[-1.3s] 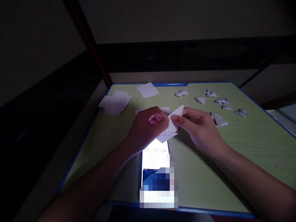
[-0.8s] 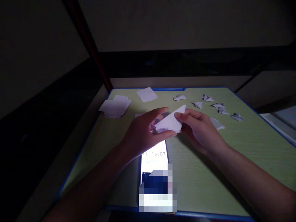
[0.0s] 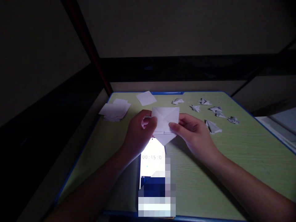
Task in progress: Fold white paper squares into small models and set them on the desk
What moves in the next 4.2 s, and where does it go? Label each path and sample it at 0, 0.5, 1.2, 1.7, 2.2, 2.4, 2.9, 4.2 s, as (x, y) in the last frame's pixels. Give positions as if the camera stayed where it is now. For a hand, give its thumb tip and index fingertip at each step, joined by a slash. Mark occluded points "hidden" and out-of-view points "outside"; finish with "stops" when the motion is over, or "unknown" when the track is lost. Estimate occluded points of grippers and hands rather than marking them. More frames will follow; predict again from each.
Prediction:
partly folded white paper: (165, 125) (161, 129) (166, 131) (169, 126) (171, 125) (170, 124) (167, 126) (169, 132)
left hand: (158, 119)/(156, 121) (159, 116)/(157, 124) (164, 124)/(167, 127) (163, 129)/(169, 126) (168, 131)/(171, 122) (169, 132)/(170, 122) (160, 127)/(162, 125) (166, 131)/(167, 125)
right hand: (169, 125)/(168, 122) (168, 131)/(159, 120) (168, 125)/(169, 127) (172, 120)/(173, 124) (173, 118)/(174, 123) (173, 118)/(173, 122) (169, 129)/(170, 115) (171, 129)/(171, 127)

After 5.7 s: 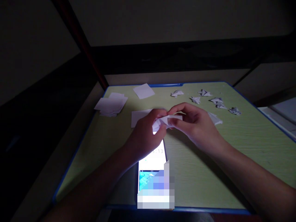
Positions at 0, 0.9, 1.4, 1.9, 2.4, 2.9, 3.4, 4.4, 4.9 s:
partly folded white paper: (165, 121) (167, 116) (165, 119) (164, 117) (163, 117) (167, 118) (167, 119) (169, 126) (167, 128)
left hand: (163, 126)/(168, 117) (161, 119)/(161, 113) (161, 115)/(162, 111) (159, 116)/(158, 114) (162, 116)/(157, 113) (164, 118)/(166, 115) (156, 112)/(163, 113) (163, 120)/(163, 122) (163, 121)/(163, 122)
right hand: (167, 121)/(170, 116) (168, 118)/(172, 116) (172, 118)/(171, 114) (170, 115)/(173, 118) (167, 121)/(170, 117) (167, 119)/(170, 115) (169, 117)/(169, 114) (166, 120)/(168, 115) (163, 125)/(167, 123)

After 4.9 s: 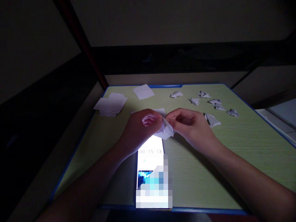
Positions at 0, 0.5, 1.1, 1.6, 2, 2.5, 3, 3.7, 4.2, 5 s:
left hand: (162, 122)/(162, 123) (162, 123)/(163, 123) (162, 123)/(163, 125) (161, 122)/(163, 122) (164, 123)/(166, 125) (164, 123)/(165, 122) (167, 121)/(163, 122) (170, 124)/(166, 131) (162, 123)/(163, 124) (164, 125)/(163, 124)
right hand: (162, 125)/(166, 123) (164, 126)/(167, 126) (168, 125)/(168, 127) (169, 123)/(169, 126) (169, 125)/(168, 129) (168, 126)/(168, 129) (169, 125)/(168, 127) (169, 122)/(168, 124) (165, 124)/(166, 121) (163, 129)/(169, 128)

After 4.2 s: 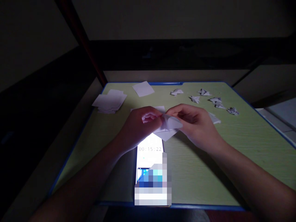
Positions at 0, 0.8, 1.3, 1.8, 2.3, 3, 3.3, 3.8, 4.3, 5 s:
partly folded white paper: (168, 126) (166, 125) (165, 125) (165, 128) (163, 126) (166, 122) (166, 123) (165, 122) (167, 116) (165, 119)
left hand: (162, 121)/(163, 121) (164, 123)/(163, 121) (164, 124)/(160, 118) (167, 115)/(162, 124) (166, 114)/(161, 122) (164, 118)/(160, 117) (166, 121)/(161, 115) (165, 118)/(164, 121) (164, 124)/(163, 115) (163, 123)/(163, 117)
right hand: (165, 121)/(167, 119) (163, 126)/(170, 125) (164, 127)/(171, 123) unknown

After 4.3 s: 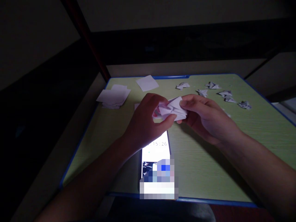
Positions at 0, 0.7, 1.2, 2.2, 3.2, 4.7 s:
partly folded white paper: (173, 110) (170, 113) (168, 114) (170, 114) (169, 108) (170, 109)
left hand: (170, 118)/(168, 109) (168, 118)/(169, 111) (165, 116)/(168, 110) (167, 120)/(171, 112) (164, 113)/(165, 111) (165, 112)/(166, 110)
right hand: (179, 104)/(180, 106) (175, 104)/(174, 104) (175, 103)/(175, 105) (174, 106)/(175, 108) (174, 104)/(173, 108) (175, 104)/(177, 116)

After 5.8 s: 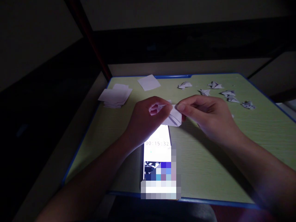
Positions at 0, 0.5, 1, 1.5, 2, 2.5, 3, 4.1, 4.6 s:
partly folded white paper: (173, 115) (174, 115) (175, 114) (174, 113) (179, 117) (180, 123) (176, 118) stops
left hand: (171, 108)/(170, 110) (172, 107)/(172, 111) (171, 108)/(174, 111) (170, 108)/(174, 114) (175, 113)/(177, 117) (177, 117)/(175, 127) (176, 115)/(171, 122) (173, 115)/(170, 119) (175, 116)/(173, 120)
right hand: (177, 106)/(177, 111) (179, 105)/(179, 109) (178, 106)/(177, 109) (176, 108)/(176, 108) (179, 108)/(181, 108) (179, 107)/(181, 113) (175, 110)/(178, 117) (177, 112)/(177, 112) (177, 113)/(176, 114)

